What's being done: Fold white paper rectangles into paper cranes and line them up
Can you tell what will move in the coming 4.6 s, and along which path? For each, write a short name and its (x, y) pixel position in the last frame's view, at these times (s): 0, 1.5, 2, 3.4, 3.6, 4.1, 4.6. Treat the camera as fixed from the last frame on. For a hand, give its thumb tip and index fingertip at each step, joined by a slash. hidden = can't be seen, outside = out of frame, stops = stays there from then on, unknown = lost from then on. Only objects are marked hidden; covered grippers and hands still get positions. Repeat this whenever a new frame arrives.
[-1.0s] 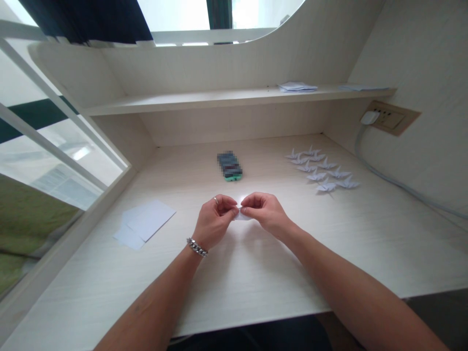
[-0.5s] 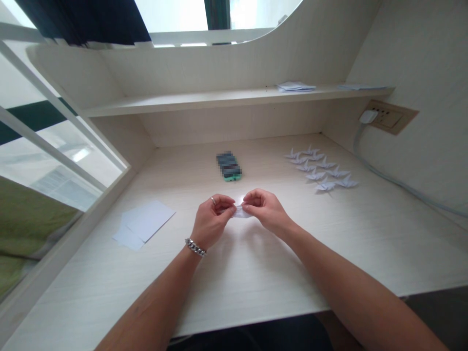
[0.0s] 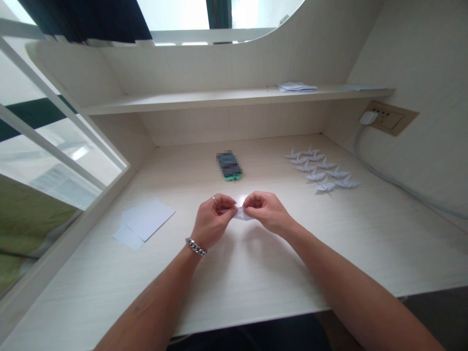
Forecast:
right hand: (246, 211)/(244, 208) (249, 208)/(246, 199) (243, 205)/(241, 199) (241, 213)/(240, 210) (241, 211)/(241, 209) (241, 210)/(238, 208) (241, 209)/(239, 212)

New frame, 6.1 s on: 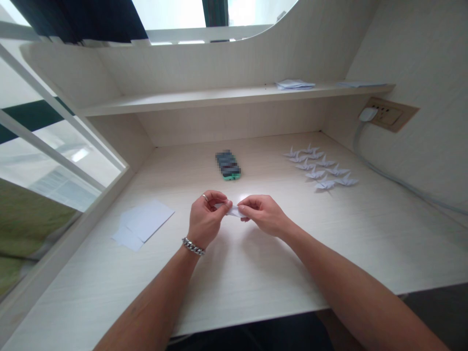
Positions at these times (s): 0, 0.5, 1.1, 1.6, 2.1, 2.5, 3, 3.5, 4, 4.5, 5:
partly folded white paper crane: (235, 211) (235, 209) (235, 207) (236, 210) (239, 217) (237, 219) (238, 218) (238, 220) (240, 199) (238, 206) (236, 205)
left hand: (235, 203)/(226, 200) (235, 203)/(228, 199) (239, 210)/(232, 197) (242, 212)/(237, 203) (238, 211)/(237, 216) (232, 215)/(237, 219) (234, 215)/(235, 220) (234, 218)/(237, 223) (235, 207)/(235, 204) (240, 210)/(238, 213) (237, 208)/(237, 211)
right hand: (239, 208)/(237, 214) (239, 206)/(239, 213) (240, 203)/(240, 209) (241, 208)/(242, 215) (242, 212)/(241, 217) (241, 215)/(240, 219) (243, 214)/(242, 221) (243, 215)/(240, 219) (243, 196)/(244, 202) (238, 204)/(240, 210) (239, 203)/(240, 203)

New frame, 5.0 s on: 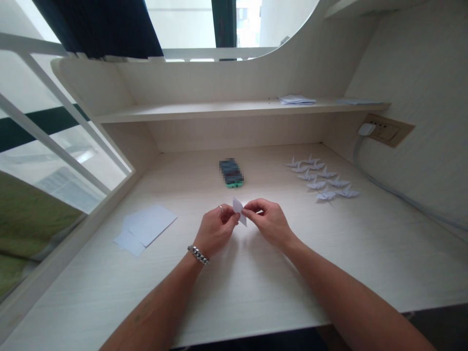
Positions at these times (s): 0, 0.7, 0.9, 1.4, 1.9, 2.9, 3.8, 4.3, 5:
partly folded white paper crane: (240, 212) (240, 211) (242, 211) (241, 211) (241, 210) (247, 201) (242, 211) (241, 211) (240, 215)
left hand: (241, 215)/(240, 218) (242, 216)/(242, 218) (242, 213)/(239, 211) (241, 212)/(237, 213) (241, 214)/(239, 216) (245, 218)/(253, 211) (241, 211)/(240, 209) (244, 212)/(242, 213) (244, 212)/(244, 215)

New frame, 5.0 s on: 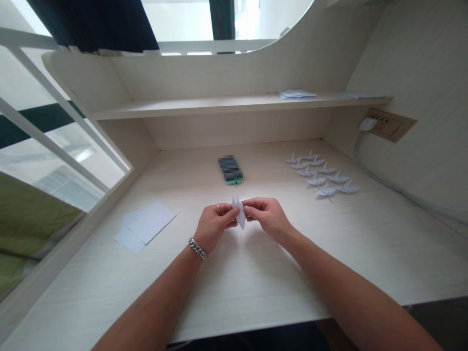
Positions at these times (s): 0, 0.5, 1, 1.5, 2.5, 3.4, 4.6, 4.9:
left hand: (243, 209)/(243, 211) (242, 208)/(238, 213) (247, 217)/(240, 222) (248, 217)/(240, 223) (247, 219)/(243, 217) (243, 211)/(233, 205) (244, 214)/(240, 210) (245, 215)/(241, 210)
right hand: (242, 208)/(236, 204) (241, 210)/(237, 208) (244, 210)/(243, 205) (245, 205)/(246, 203) (245, 206)/(248, 202) (242, 208)/(246, 205) (242, 212)/(241, 209) (242, 213)/(242, 209)

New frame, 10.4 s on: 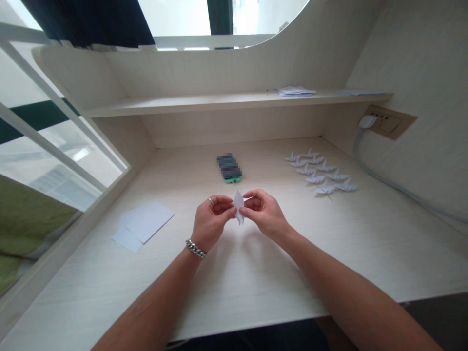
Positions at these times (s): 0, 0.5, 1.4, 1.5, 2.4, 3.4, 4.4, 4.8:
partly folded white paper crane: (238, 206) (237, 203) (239, 218) (238, 217) (238, 215) (236, 212) (238, 200) (237, 202)
left hand: (241, 209)/(231, 203) (239, 206)/(232, 202) (239, 212)/(235, 209) (239, 213)/(236, 210) (239, 209)/(239, 211) (237, 208)/(236, 209) (240, 208)/(241, 206) (242, 210)/(241, 208)
right hand: (239, 209)/(245, 200) (238, 208)/(238, 205) (241, 211)/(241, 208) (242, 209)/(241, 207) (240, 210)/(238, 212) (239, 209)/(237, 210) (241, 206)/(239, 202) (240, 206)/(238, 204)

